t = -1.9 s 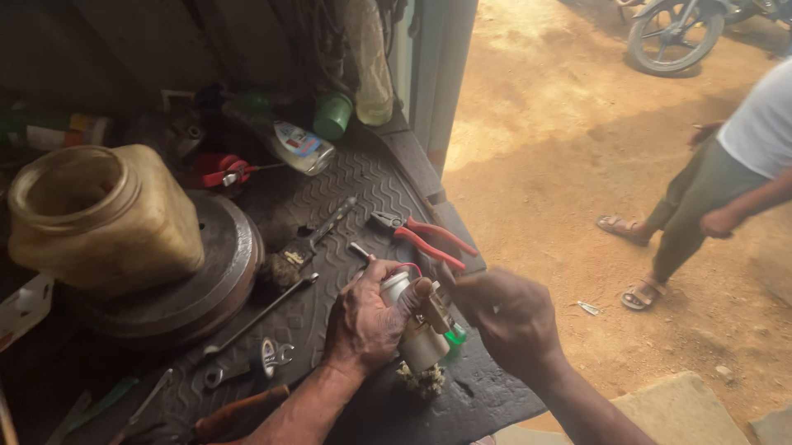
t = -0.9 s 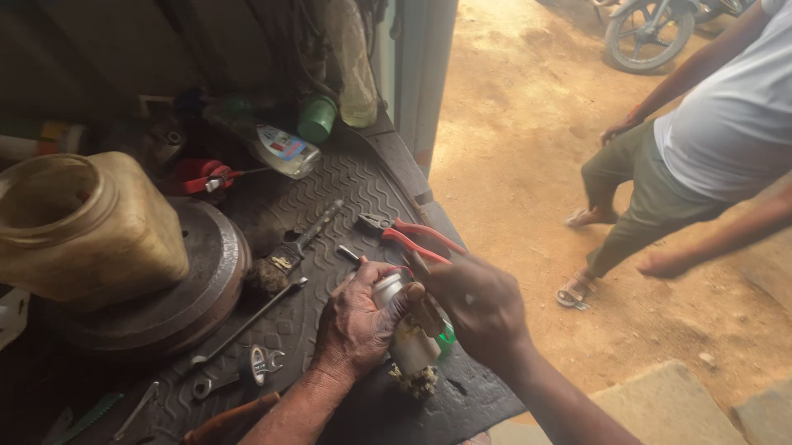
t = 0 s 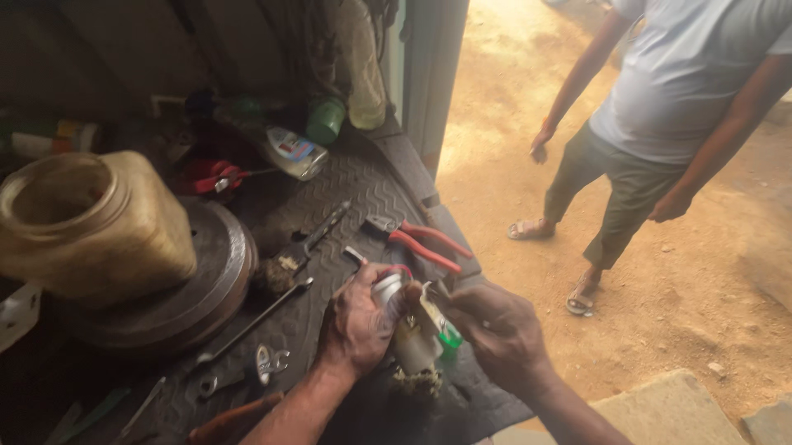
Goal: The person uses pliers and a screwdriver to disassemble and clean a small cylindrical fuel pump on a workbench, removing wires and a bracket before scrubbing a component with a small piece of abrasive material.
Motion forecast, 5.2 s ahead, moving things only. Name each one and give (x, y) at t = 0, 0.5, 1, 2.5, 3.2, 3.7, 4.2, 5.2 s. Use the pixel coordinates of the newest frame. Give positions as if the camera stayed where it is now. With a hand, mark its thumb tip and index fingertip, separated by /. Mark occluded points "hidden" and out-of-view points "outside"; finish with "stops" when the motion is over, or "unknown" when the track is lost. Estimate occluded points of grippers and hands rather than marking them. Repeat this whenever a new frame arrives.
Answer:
folded piece of sandpaper: (442, 297) (482, 309) (493, 329) (435, 300) (428, 286) (428, 263) (419, 268) (427, 288)
left hand: (418, 294)/(395, 276) (430, 299)/(403, 281) (433, 304)/(407, 284) (433, 296)/(408, 280) (422, 291)/(398, 273) (431, 305)/(405, 282) (418, 293)/(394, 279) (425, 287)/(404, 274)
right hand: (446, 307)/(449, 301) (502, 322)/(480, 296) (493, 328)/(484, 316) (445, 294)/(434, 289) (434, 286)/(430, 285) (431, 278)/(421, 274) (427, 275)/(419, 273) (435, 277)/(429, 270)

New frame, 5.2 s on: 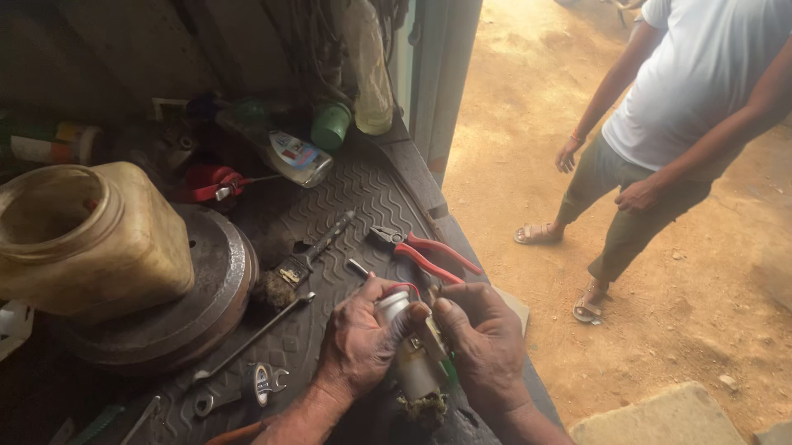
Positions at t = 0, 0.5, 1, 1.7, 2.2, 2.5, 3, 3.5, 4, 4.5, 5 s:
silver cylindrical fuel pump: (411, 346) (406, 350) (406, 334) (411, 330) (410, 337) (405, 332) (407, 332) (417, 334) (424, 339) (411, 347) (413, 334)
folded piece of sandpaper: (433, 297) (423, 305) (432, 307) (461, 304) (434, 256) (423, 281) (449, 293) (438, 304) (453, 309) (441, 312) (435, 293)
left hand: (432, 299)/(409, 281) (427, 300)/(402, 282) (416, 292)/(401, 278) (429, 298)/(406, 284) (434, 311)/(410, 285) (421, 301)/(404, 283) (421, 299)/(403, 284) (438, 308)/(415, 283) (442, 310)/(420, 289) (435, 310)/(412, 287) (432, 308)/(408, 284)
right hand: (442, 286)/(436, 277) (434, 286)/(423, 284) (444, 304)/(442, 293) (471, 307)/(461, 299) (443, 263)/(436, 262) (445, 286)/(441, 282) (467, 294)/(456, 281) (450, 297)/(453, 293) (451, 299)/(454, 289) (450, 316)/(452, 305) (451, 298)/(450, 292)

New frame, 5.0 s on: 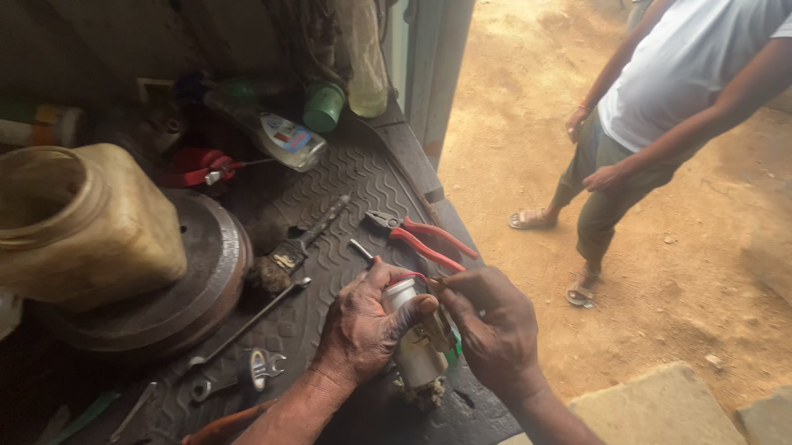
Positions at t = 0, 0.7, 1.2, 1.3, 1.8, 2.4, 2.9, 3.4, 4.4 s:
silver cylindrical fuel pump: (413, 335) (394, 334) (377, 362) (378, 363) (359, 370) (354, 398) (355, 392) (358, 386) (516, 363)
folded piece of sandpaper: (436, 293) (487, 335) (490, 341) (498, 335) (506, 346) (494, 363) (494, 364) (514, 344) (583, 395)
left hand: (434, 308)/(408, 283) (405, 352)/(423, 340) (393, 428)/(410, 413) (401, 434)/(410, 421) (365, 444)/(370, 431) outside (352, 412)/(327, 344) (361, 352)/(354, 318) (546, 324)/(516, 298)
right hand: (452, 298)/(451, 291) (496, 343)/(491, 335) (501, 350)/(493, 338) (506, 347)/(498, 336) (509, 359)/(499, 346) (498, 375)/(491, 360) (500, 378)/(493, 363) (519, 351)/(508, 343) (589, 390)/(579, 374)

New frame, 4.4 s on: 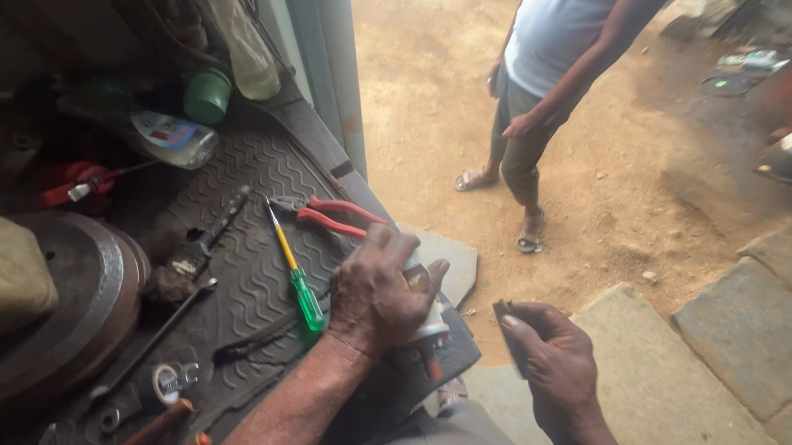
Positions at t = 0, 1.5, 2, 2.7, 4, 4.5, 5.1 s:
folded piece of sandpaper: (507, 331) (442, 291) (452, 313) (508, 351) (507, 336) (450, 294) (446, 297)
right hand: (510, 325)/(503, 313) (442, 299)/(456, 303) (443, 303)/(455, 304) (507, 330)/(506, 324) (505, 333)/(498, 327) (452, 298)/(449, 294) (447, 293)/(451, 293)

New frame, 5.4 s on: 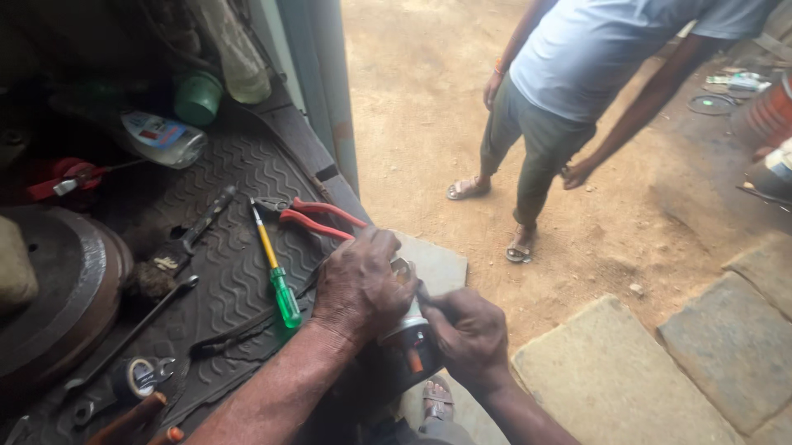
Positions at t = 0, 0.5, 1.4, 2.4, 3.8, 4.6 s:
silver cylindrical fuel pump: (406, 313) (406, 307) (378, 289) (382, 284) (375, 341) (344, 280)
folded piece of sandpaper: (423, 295) (419, 272) (446, 281) (444, 255) (450, 315) (444, 292)
left hand: (408, 262)/(393, 248) (406, 262)/(395, 250) (374, 243)/(369, 250) (372, 242)/(369, 252) (418, 388)/(396, 356) (389, 305)/(360, 294)
right hand: (422, 290)/(430, 291) (426, 285)/(430, 286) (450, 285)/(444, 269) (441, 261)/(440, 262) (447, 315)/(447, 316) (447, 285)/(447, 286)

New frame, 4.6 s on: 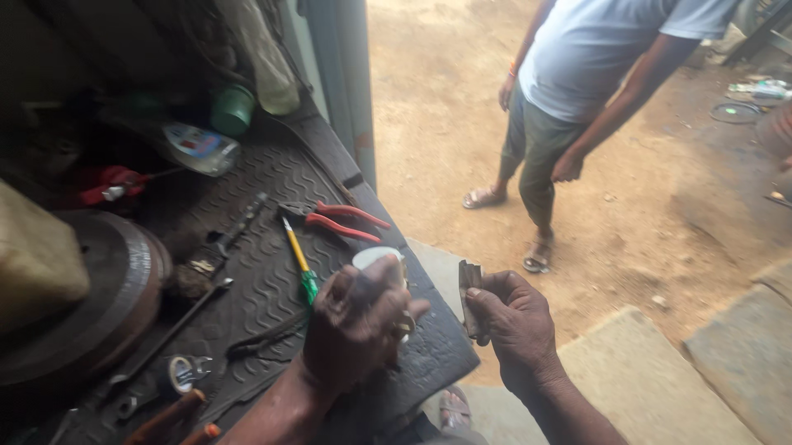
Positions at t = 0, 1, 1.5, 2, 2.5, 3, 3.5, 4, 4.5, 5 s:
silver cylindrical fuel pump: (380, 282) (375, 293) (380, 293) (379, 294) (371, 303) (377, 310) (379, 311) (368, 295) (379, 294) (380, 287)
folded piece of sandpaper: (471, 298) (419, 291) (429, 301) (424, 273) (471, 292) (421, 282) (425, 278) (429, 263) (421, 271) (404, 270)
left hand: (421, 308)/(396, 295) (401, 366)/(400, 305) (400, 367)/(400, 313) (402, 367)/(403, 310) (377, 359)/(358, 301) (362, 295)/(354, 283) (371, 293)/(360, 287) (370, 275)/(355, 268) (385, 258)/(370, 254) (386, 259)/(372, 249)
right hand: (475, 291)/(475, 292) (423, 294)/(428, 292) (423, 294)/(430, 297) (427, 278)/(431, 280) (470, 292)/(465, 293) (415, 275)/(413, 278) (427, 271)/(427, 278) (437, 265)/(435, 268) (428, 275)/(431, 278) (404, 277)/(416, 277)

